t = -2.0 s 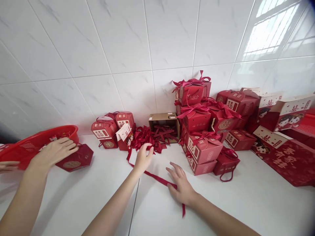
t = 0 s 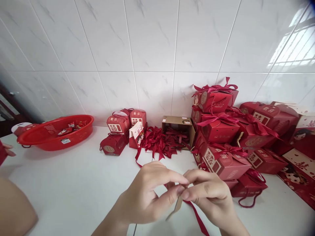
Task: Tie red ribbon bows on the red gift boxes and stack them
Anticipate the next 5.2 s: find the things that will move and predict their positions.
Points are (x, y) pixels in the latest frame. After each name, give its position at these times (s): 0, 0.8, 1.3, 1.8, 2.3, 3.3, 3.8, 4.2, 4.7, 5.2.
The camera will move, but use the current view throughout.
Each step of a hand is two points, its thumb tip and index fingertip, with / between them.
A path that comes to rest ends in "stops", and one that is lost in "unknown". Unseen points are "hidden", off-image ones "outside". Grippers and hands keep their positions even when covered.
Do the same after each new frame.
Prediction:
red and white gift box with cartoon couple: (137, 135) (137, 133) (141, 136) (180, 171) (179, 175) (183, 173) (192, 170) (175, 182) (185, 178) (188, 175)
tan handle strap: (177, 204) (169, 195) (170, 182) (177, 186) (178, 180) (186, 177) (187, 164) (164, 180) (171, 187) (178, 193)
left hand: (179, 187)/(190, 188) (142, 135)/(133, 127) (136, 133)/(126, 125) (171, 172)/(157, 144) (173, 163)/(175, 158) (179, 173)/(187, 167) (184, 165)/(177, 150) (156, 173)/(159, 164) (164, 176)/(178, 179) (176, 188)/(187, 189)
right hand: (189, 197)/(183, 200) (180, 187)/(172, 191) (186, 184)/(184, 186) (187, 180)/(188, 179) (192, 168)/(191, 168) (198, 168)/(199, 165) (199, 165)/(209, 167) (183, 189)/(192, 188) (186, 187)/(194, 188) (191, 182)/(198, 185)

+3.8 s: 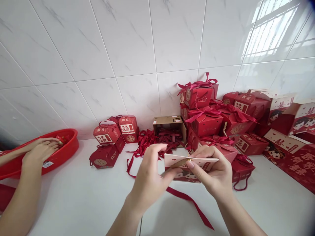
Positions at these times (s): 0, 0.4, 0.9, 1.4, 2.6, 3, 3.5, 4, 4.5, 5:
red and white gift box with cartoon couple: (187, 168) (172, 183) (179, 178) (183, 175) (182, 174) (180, 172) (180, 170) (183, 170) (179, 178) (180, 176)
tan handle strap: (178, 164) (155, 187) (163, 192) (171, 197) (168, 190) (166, 197) (168, 197) (165, 173) (166, 167) (166, 161)
left hand: (176, 166)/(167, 151) (145, 182)/(146, 172) (156, 182)/(168, 182) (169, 192)/(179, 191) (169, 183)/(176, 180) (167, 188)/(177, 191) (166, 191)/(176, 185) (166, 172)/(165, 168) (167, 167)/(165, 160) (166, 164)/(162, 153)
right hand: (189, 163)/(198, 163) (176, 191)/(185, 188) (179, 188)/(186, 187) (184, 182)/(189, 184) (180, 185)/(183, 187) (181, 184)/(186, 186) (183, 185)/(188, 191) (177, 177)/(185, 178) (176, 173)/(182, 178) (174, 170)/(185, 161)

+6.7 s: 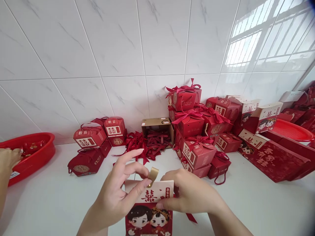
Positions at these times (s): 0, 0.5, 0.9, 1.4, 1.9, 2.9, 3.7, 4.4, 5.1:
red and white gift box with cartoon couple: (149, 210) (154, 226) (152, 198) (157, 191) (161, 181) (157, 172) (154, 170) (153, 176) (151, 167)
tan handle strap: (153, 176) (154, 202) (145, 182) (144, 174) (159, 180) (164, 156) (162, 155) (157, 157) (153, 160)
left hand: (144, 179)/(142, 152) (146, 205)/(161, 203) (140, 180)/(146, 181) (142, 174)/(145, 172) (151, 185)/(155, 170) (157, 169)/(157, 168) (157, 169)/(157, 172) (151, 170)/(153, 175) (153, 167)/(155, 174)
right hand: (160, 208)/(161, 200) (167, 231)/(168, 218) (157, 204)/(154, 189) (159, 186)/(153, 180) (169, 172)/(175, 161) (161, 171)/(155, 179) (160, 169)/(153, 176) (158, 170)/(149, 172) (160, 173)/(150, 159)

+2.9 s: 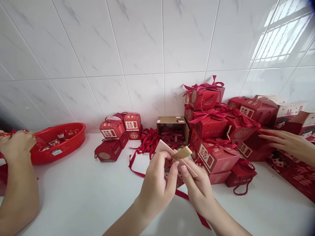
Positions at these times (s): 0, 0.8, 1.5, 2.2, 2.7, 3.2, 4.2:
red and white gift box with cartoon couple: (175, 167) (171, 166) (171, 171) (169, 162) (173, 169) (178, 166) (184, 159)
tan handle strap: (182, 153) (180, 151) (175, 153) (170, 156) (174, 152) (176, 147) (176, 155)
left hand: (175, 165)/(175, 164) (174, 165)/(174, 167) (169, 165)/(171, 170) (171, 162)/(172, 169) (172, 160)/(174, 167) (173, 157)/(175, 160) (171, 160)/(174, 163)
right hand: (180, 167)/(173, 174) (178, 165)/(171, 171) (176, 166)/(167, 166) (177, 169)/(168, 154) (177, 163)/(167, 155) (182, 155)/(169, 152) (183, 152)/(173, 147)

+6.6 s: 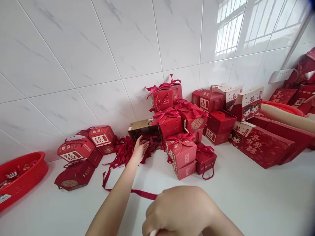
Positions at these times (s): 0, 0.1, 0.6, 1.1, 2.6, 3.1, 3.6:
long red satin ribbon: (141, 193) (141, 193) (141, 193) (141, 193) outside outside outside
red and white gift box with cartoon couple: hidden hidden outside (258, 152) (227, 218) stops
left hand: (150, 144)/(147, 138) (151, 159)/(149, 152) (143, 181)/(140, 176) (142, 181)/(139, 177) unknown
right hand: outside outside (257, 188)/(259, 199) (266, 146)/(270, 137) outside unknown

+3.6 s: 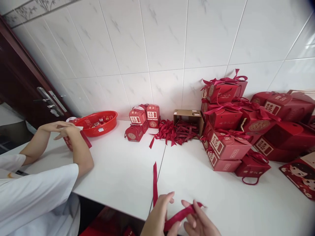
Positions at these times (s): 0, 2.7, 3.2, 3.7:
red double-happiness gift box: (153, 112) (157, 110) (164, 127) (174, 150)
left hand: (175, 223)/(174, 197) (140, 115)/(139, 112) unknown

